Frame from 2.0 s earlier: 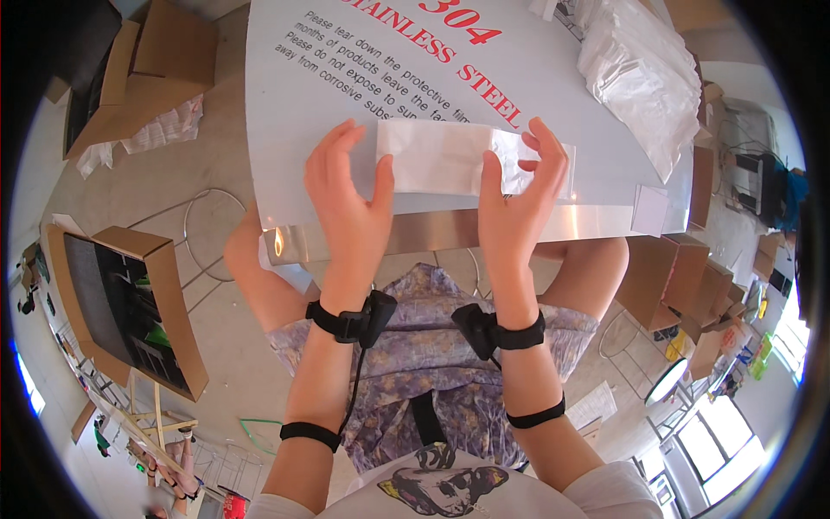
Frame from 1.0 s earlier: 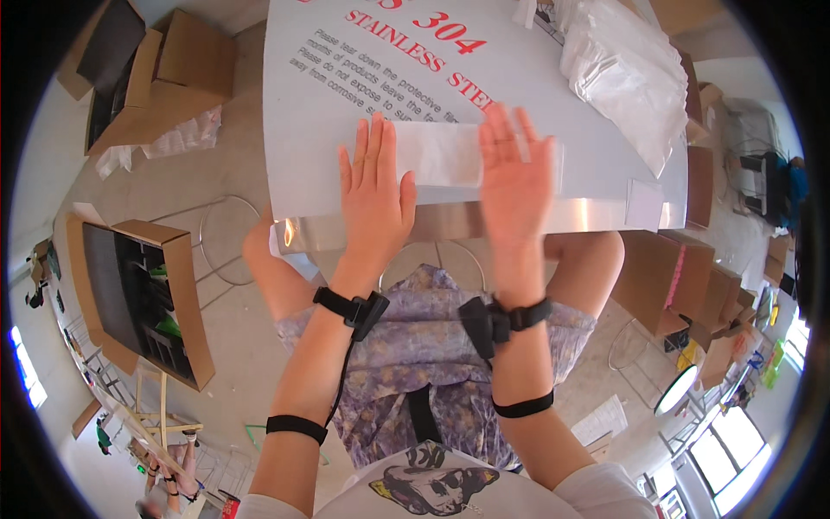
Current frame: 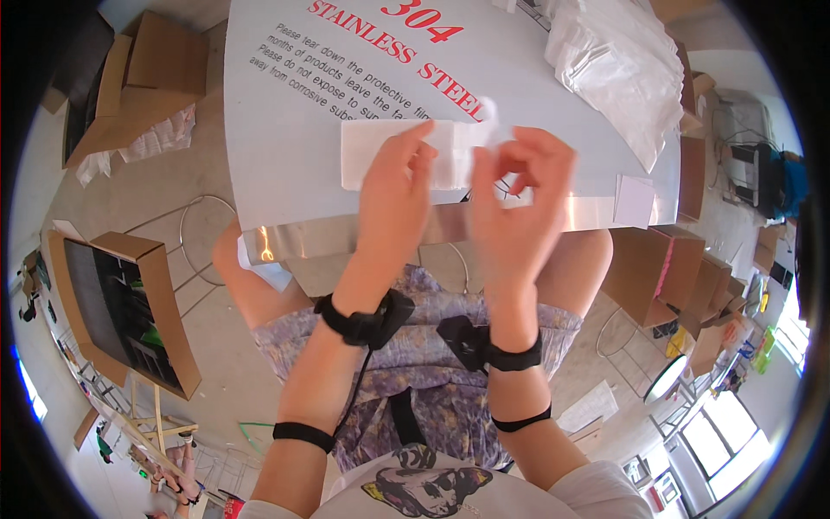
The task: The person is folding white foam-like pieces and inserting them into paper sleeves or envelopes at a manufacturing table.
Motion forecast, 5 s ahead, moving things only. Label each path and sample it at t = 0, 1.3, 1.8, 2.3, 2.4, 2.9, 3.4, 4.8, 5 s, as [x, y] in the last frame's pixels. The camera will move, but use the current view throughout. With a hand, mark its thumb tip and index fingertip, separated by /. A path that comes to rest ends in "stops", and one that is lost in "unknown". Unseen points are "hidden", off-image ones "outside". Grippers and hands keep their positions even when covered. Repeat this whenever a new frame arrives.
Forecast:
left hand: [433, 158]/[431, 131] [360, 156]/[335, 138] [365, 158]/[338, 130] [359, 165]/[344, 145] [349, 159]/[334, 135] [415, 167]/[404, 118] [413, 164]/[383, 114] [415, 183]/[394, 127] [418, 179]/[395, 125]
right hand: [481, 155]/[516, 133] [506, 134]/[499, 103] [526, 135]/[513, 104] [551, 155]/[533, 124] [548, 154]/[535, 122] [506, 126]/[472, 97] [518, 128]/[473, 100] outside outside

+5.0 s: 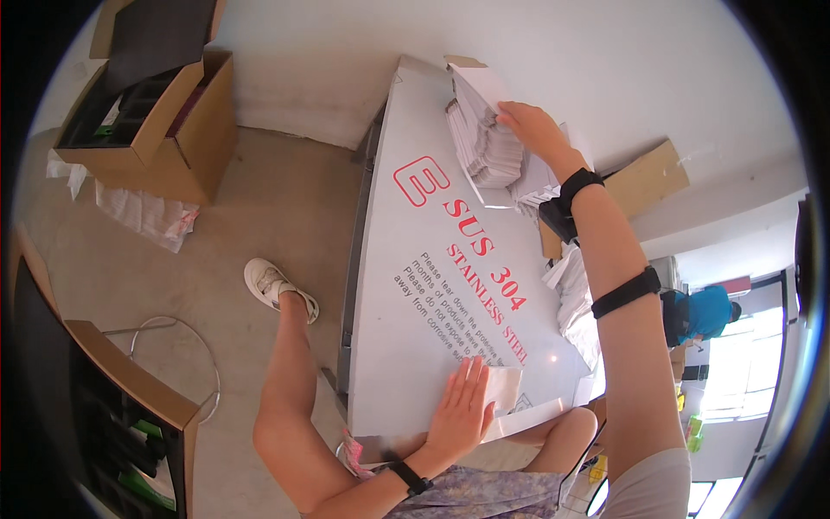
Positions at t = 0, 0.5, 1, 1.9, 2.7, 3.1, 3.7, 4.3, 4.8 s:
white cardboard sleeve box: [482, 88] [567, 134] [449, 497] outside outside outside outside stops
left hand: [491, 404]/[483, 368] [482, 399]/[478, 367] outside/[438, 507] outside outside outside outside outside outside
right hand: [499, 116]/[501, 104] [629, 166]/[623, 165] [500, 493]/[495, 489] outside outside outside outside outside outside

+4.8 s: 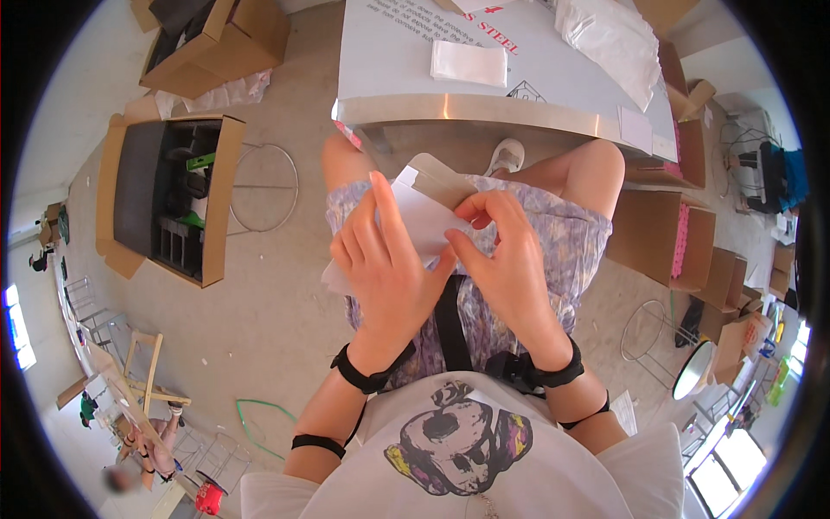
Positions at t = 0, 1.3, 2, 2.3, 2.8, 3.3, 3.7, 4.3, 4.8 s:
white cardboard sleeve box: [409, 223] [418, 231] [406, 250] [414, 243] [442, 252] [454, 279] [457, 290] [459, 301] [449, 299]
left hand: [437, 238]/[376, 177] [443, 252]/[395, 181] [445, 269]/[431, 189] [450, 276]/[435, 194] [432, 280]/[419, 207] [448, 312]/[435, 242] [447, 318]/[440, 265] [447, 320]/[446, 285] [435, 306]/[432, 275]
right hand: [458, 237]/[469, 219] [463, 247]/[478, 231] [455, 254]/[463, 240] [454, 250]/[466, 236] [459, 255]/[461, 246] [468, 279]/[485, 287] [470, 293]/[485, 261] [470, 304]/[498, 264] [461, 294]/[492, 243]

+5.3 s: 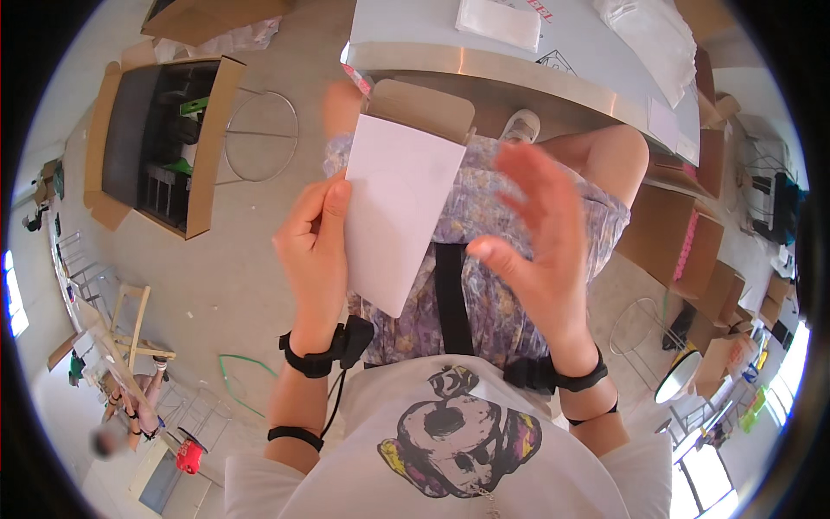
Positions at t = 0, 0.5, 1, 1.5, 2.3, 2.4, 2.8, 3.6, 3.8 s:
white cardboard sleeve box: [399, 201] [411, 200] [437, 219] [441, 261] [448, 273] [449, 274] [448, 280] [448, 288] [448, 288]
left hand: [340, 183]/[345, 177] [353, 183]/[364, 183] [380, 231]/[369, 201] [395, 257]/[386, 228] [396, 263]/[394, 243] [395, 264]/[394, 246] [400, 267]/[403, 250] [406, 275]/[420, 247] [405, 276]/[425, 250]
right hand: [464, 244]/[524, 147] [443, 237]/[444, 211] [477, 260]/[479, 229] [472, 293]/[469, 256] [498, 263]/[487, 236] [499, 261]/[491, 240] [496, 264]/[493, 249] [496, 265]/[485, 243] [498, 264]/[484, 244]

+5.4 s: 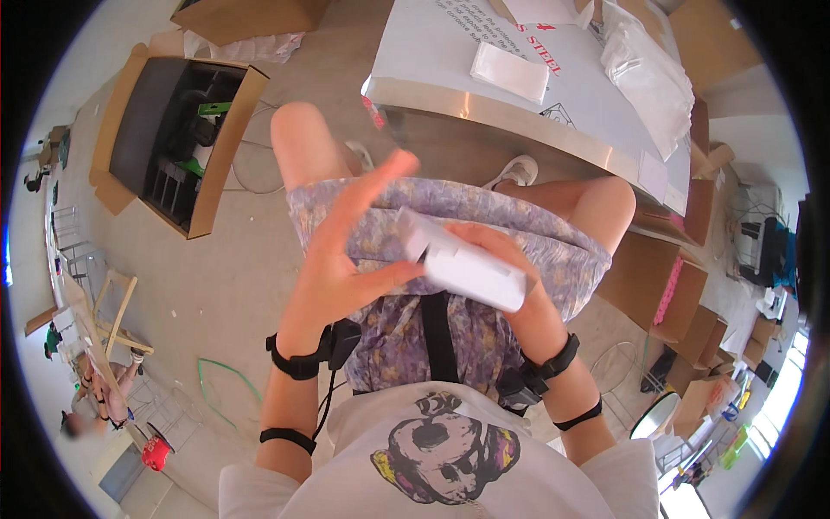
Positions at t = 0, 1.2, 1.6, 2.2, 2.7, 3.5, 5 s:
stack of white foam sheets: [510, 73] [510, 73] [510, 73] [503, 89] stops
white cardboard sleeve box: [467, 263] [413, 80] [418, 29] stops
left hand: [411, 251]/[387, 163] [390, 83]/[382, 73] [433, 66]/[440, 51] [513, 115]/[520, 86] [503, 109]/[517, 77] [505, 112]/[515, 71] [505, 96]/[505, 75]
right hand: [470, 241]/[451, 228] [436, 95]/[463, 73] [556, 105]/[565, 103] [552, 97]/[549, 106] [521, 92]/[531, 108] [525, 81]/[529, 96] [528, 90]/[530, 97]

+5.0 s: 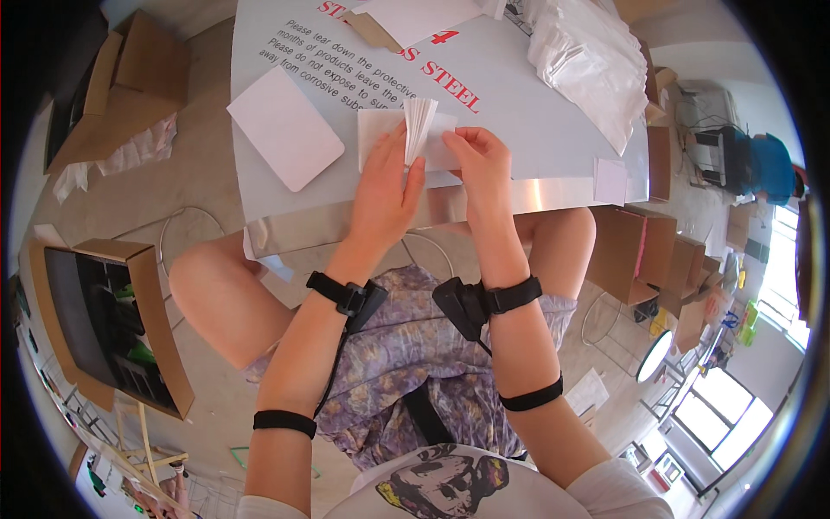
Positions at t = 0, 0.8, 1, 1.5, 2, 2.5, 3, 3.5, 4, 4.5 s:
stack of white foam sheets: [409, 138] [413, 138] [416, 144] [421, 342] [395, 389] [398, 402] [401, 390] [405, 382] [424, 312] [450, 308]
left hand: [420, 162]/[412, 126] [437, 176]/[411, 123] [405, 212]/[431, 199] [391, 345]/[397, 317] [357, 387]/[371, 381] [359, 412]/[377, 409] [364, 406]/[376, 387] [366, 393]/[389, 369] [295, 396]/[290, 332] [295, 294]/[270, 230]
right hand: [447, 134]/[450, 135] [446, 133]/[447, 131] [457, 145]/[454, 135] [465, 336]/[456, 290] [420, 384]/[400, 353] [426, 393]/[406, 365] [429, 381]/[410, 356] [436, 366]/[413, 348] [461, 327]/[432, 319] [478, 314]/[461, 294]

